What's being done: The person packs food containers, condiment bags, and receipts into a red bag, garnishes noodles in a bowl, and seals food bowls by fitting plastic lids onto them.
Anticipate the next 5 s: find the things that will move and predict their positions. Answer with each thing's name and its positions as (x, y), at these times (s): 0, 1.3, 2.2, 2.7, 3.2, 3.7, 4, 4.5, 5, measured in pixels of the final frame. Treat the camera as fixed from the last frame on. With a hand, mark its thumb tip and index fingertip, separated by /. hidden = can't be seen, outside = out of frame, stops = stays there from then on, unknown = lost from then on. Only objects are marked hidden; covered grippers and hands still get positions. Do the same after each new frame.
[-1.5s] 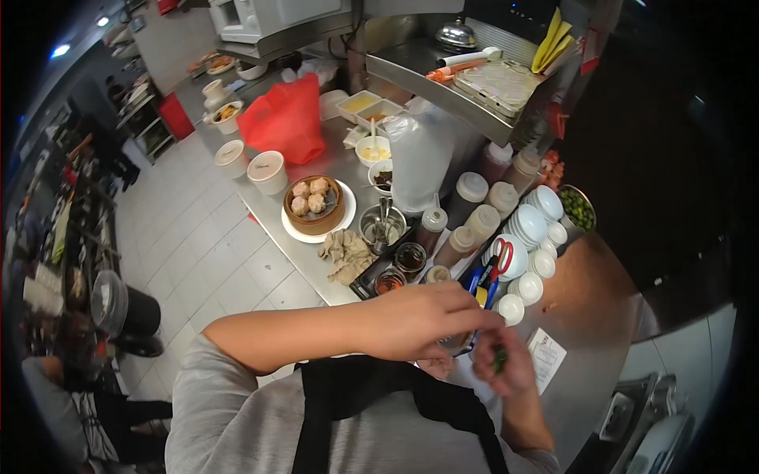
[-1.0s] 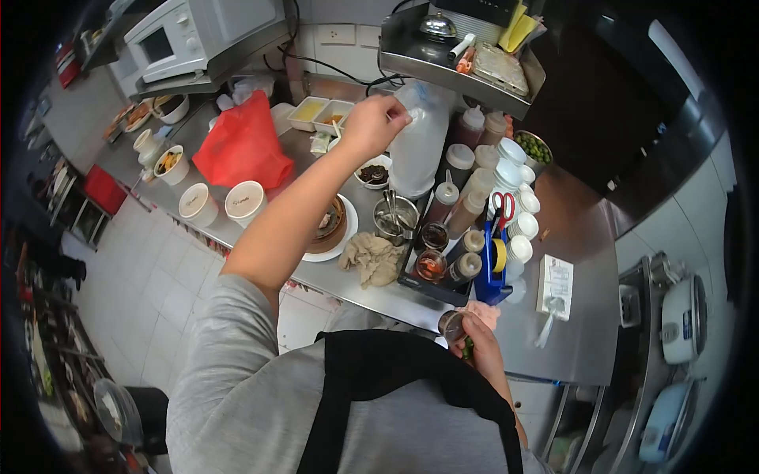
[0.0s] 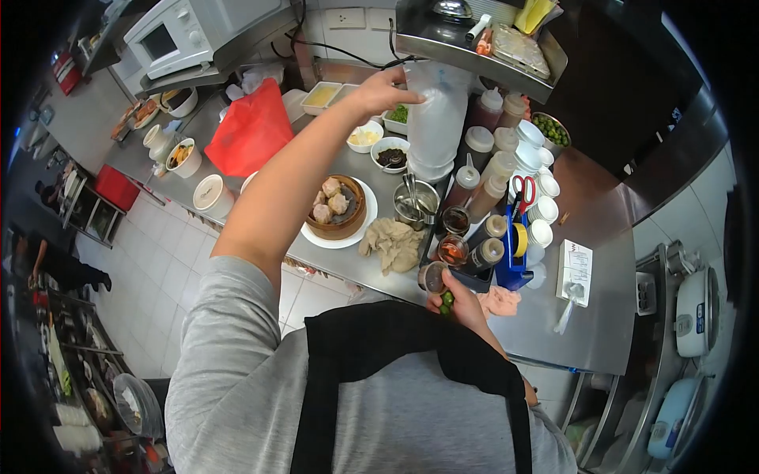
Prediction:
clear plastic condiment bag: hidden (310, 148) (290, 134) (330, 131) (313, 143) (324, 143) stops
small sauce cup with green limes: (436, 284) (322, 201) hidden hidden hidden hidden hidden hidden hidden
pale yellow condiment packet: hidden hidden hidden hidden hidden hidden hidden (248, 100) (328, 99)
left hand: (420, 93)/(416, 88) (300, 172)/(304, 158) (281, 173)/(290, 146) (296, 144)/(302, 115) (252, 114)/(253, 94) (220, 87)/(220, 83) (226, 88)/(225, 84) (173, 117)/(173, 117) (267, 128)/(272, 123)
right hand: (446, 269)/(432, 281) (328, 188)/(324, 196) (284, 124)/(279, 124) (318, 152)/(321, 150) (305, 136)/(306, 136) (330, 128)/(332, 116) (318, 127)/(322, 114) (255, 128)/(261, 117) (292, 97)/(297, 90)

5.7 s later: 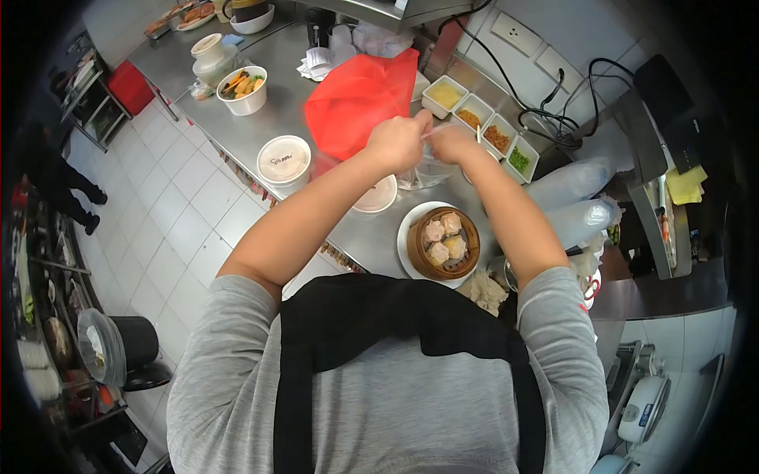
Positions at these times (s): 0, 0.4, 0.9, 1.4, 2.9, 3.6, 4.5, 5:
clear plastic condiment bag: (426, 165) (430, 176) (439, 161) (444, 151) (387, 214) (400, 123) (402, 199) (391, 193)
pale yellow condiment packet: hidden hidden hidden (426, 179) (384, 223) (398, 123) hidden hidden
left hand: (422, 142)/(424, 126) (434, 140)/(443, 118) (429, 151)/(440, 128) (420, 164)/(429, 147) (401, 199)/(402, 180) (426, 100)/(427, 89) (376, 203)/(381, 203) (372, 203)/(379, 200)
right hand: (441, 153)/(433, 147) (405, 167)/(393, 158) (421, 184)/(447, 136) (462, 115)/(454, 85) (410, 166)/(392, 168) (495, 116)/(476, 123) (402, 182)/(404, 171) (392, 201)/(384, 201)

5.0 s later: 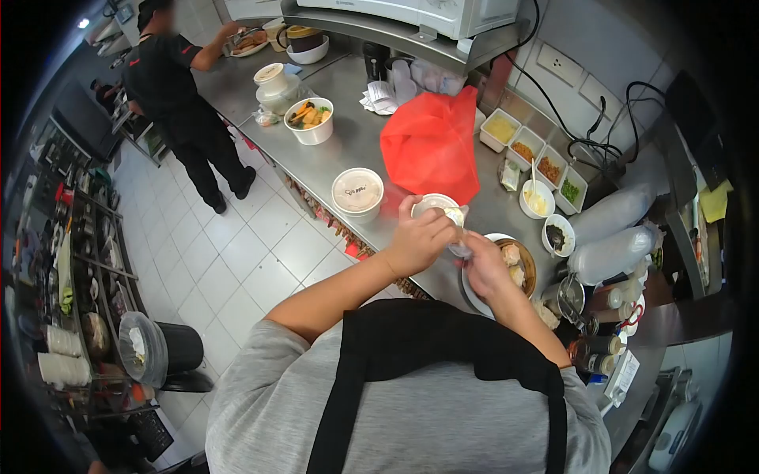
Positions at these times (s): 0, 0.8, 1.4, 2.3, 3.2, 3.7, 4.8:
clear plastic condiment bag: (455, 225) (447, 236) (440, 216) (438, 222) (434, 220) (435, 220) (424, 223)
left hand: (447, 235)/(453, 233) (444, 217)/(445, 212) (438, 217)/(436, 209) (437, 204)/(436, 203) (431, 207)/(439, 199) (431, 215)/(435, 205) (426, 205)/(426, 199)
right hand: (463, 234)/(455, 234) (452, 229)/(463, 210) (446, 225)/(457, 198) (444, 215)/(451, 214) (439, 218)/(446, 215) (437, 210)/(442, 206) (432, 212)/(436, 207)

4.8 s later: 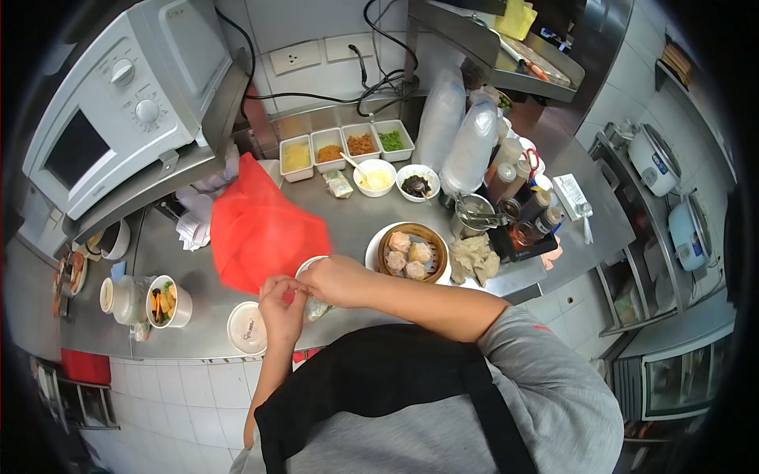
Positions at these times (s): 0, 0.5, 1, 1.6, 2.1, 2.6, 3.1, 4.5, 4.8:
clear plastic condiment bag: (315, 306) (311, 299) (317, 297) (319, 291) (318, 292) (320, 307) (382, 314) (366, 298) (359, 301)
pale yellow condiment packet: hidden (314, 303) (320, 301) (325, 297) (324, 296) (349, 302) (381, 309) (370, 299) (362, 300)
red-handled scissors: (531, 164) (531, 164) (531, 164) (531, 164) (531, 164) (531, 164) (531, 164) (630, 157) (494, 248)
left hand: (302, 291)/(297, 286) (303, 283)/(303, 282) (307, 285)/(306, 285) (306, 286)/(299, 281) (311, 293)/(304, 282) (314, 299)/(311, 294) (380, 335)/(377, 333) (355, 300)/(331, 298) (472, 288)/(460, 252)
right hand: (311, 293)/(310, 286) (310, 285)/(311, 279) (307, 281)/(310, 275) (309, 263)/(310, 263) (306, 274)/(306, 269) (302, 281)/(303, 271) (391, 345)/(404, 358) (637, 168)/(639, 163) (521, 280)/(528, 279)

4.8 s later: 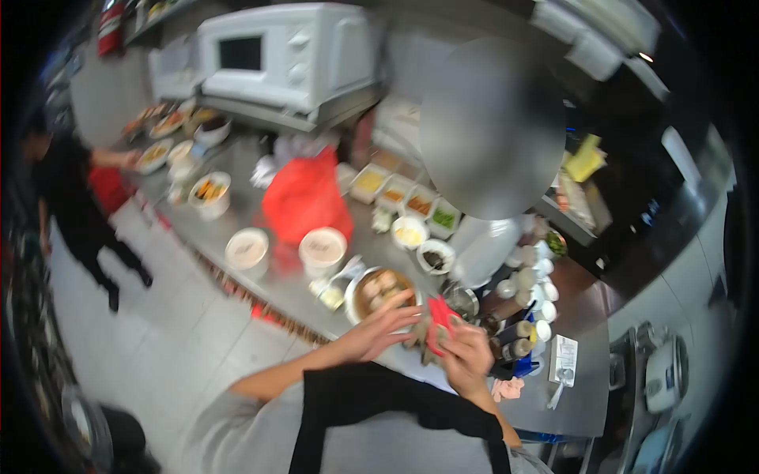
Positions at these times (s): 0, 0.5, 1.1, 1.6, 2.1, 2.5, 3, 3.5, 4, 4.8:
clear plastic condiment bag: (328, 293) (328, 293) (329, 297) (296, 311) (295, 333) (317, 294) (310, 290) stops
pale yellow condiment packet: (331, 296) (331, 296) (330, 300) (297, 313) (310, 302) (319, 295) (310, 290) stops
red-handled scissors: (440, 315) (389, 256) (358, 335) (337, 335) (328, 345) (444, 340) (546, 336) (540, 301) stops
clear plastic scrap: hidden hidden hidden hidden hidden (305, 251) (311, 252) (336, 346) (407, 382) hidden
left hand: (393, 312)/(410, 294) (362, 281)/(372, 255) (325, 291)/(335, 281) (296, 298)/(321, 280) (295, 327)/(321, 313) (306, 290)/(310, 268) (298, 277)/(304, 266) (317, 358)/(321, 353) (406, 388)/(418, 375) (257, 399)/(263, 379)
right hand: (440, 347)/(444, 345) (373, 285)/(387, 256) (360, 354)/(362, 331) (334, 353)/(334, 329) (329, 360)/(324, 336) (439, 351)/(450, 323) (552, 339)/(556, 337) (556, 271)/(560, 270) (418, 393)/(416, 390) (383, 378)/(385, 372)

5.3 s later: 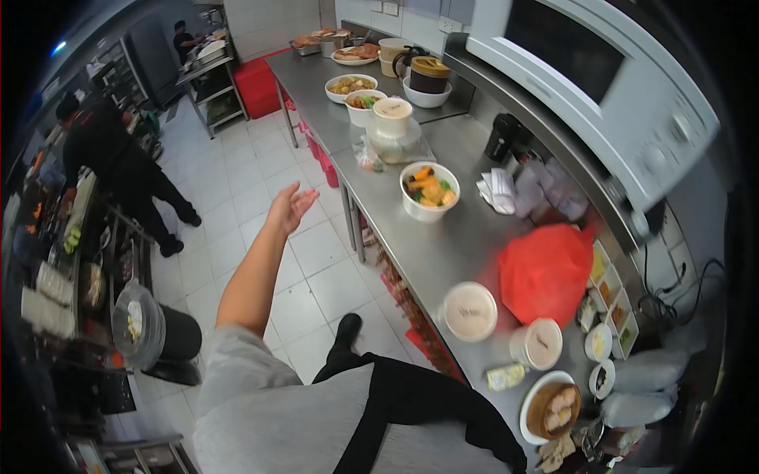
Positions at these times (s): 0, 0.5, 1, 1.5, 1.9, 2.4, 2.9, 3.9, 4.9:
white bowl of stir-fried noodles: (351, 87) (351, 87) (338, 91) (312, 108) (303, 120) (342, 178) (554, 344) (565, 358) (568, 355)
pinch of chopped green onions: hidden hidden hidden hidden hidden hidden hidden (582, 350) (563, 342)
left hand: (296, 184)/(300, 187) (342, 99)/(334, 104) (329, 104)/(332, 109) (300, 122)/(302, 121) (287, 136)/(294, 134) (293, 198)/(310, 185) (502, 359)/(505, 336) (528, 375)/(526, 341) (527, 375)/(529, 358)
right hand: (469, 380)/(471, 372) (451, 344)/(454, 341) (437, 367)/(440, 366) (406, 423)/(407, 418) (408, 406)/(407, 401) (626, 360)/(625, 355) (623, 341)/(625, 331) (595, 342)/(591, 334) (613, 312)/(614, 308)

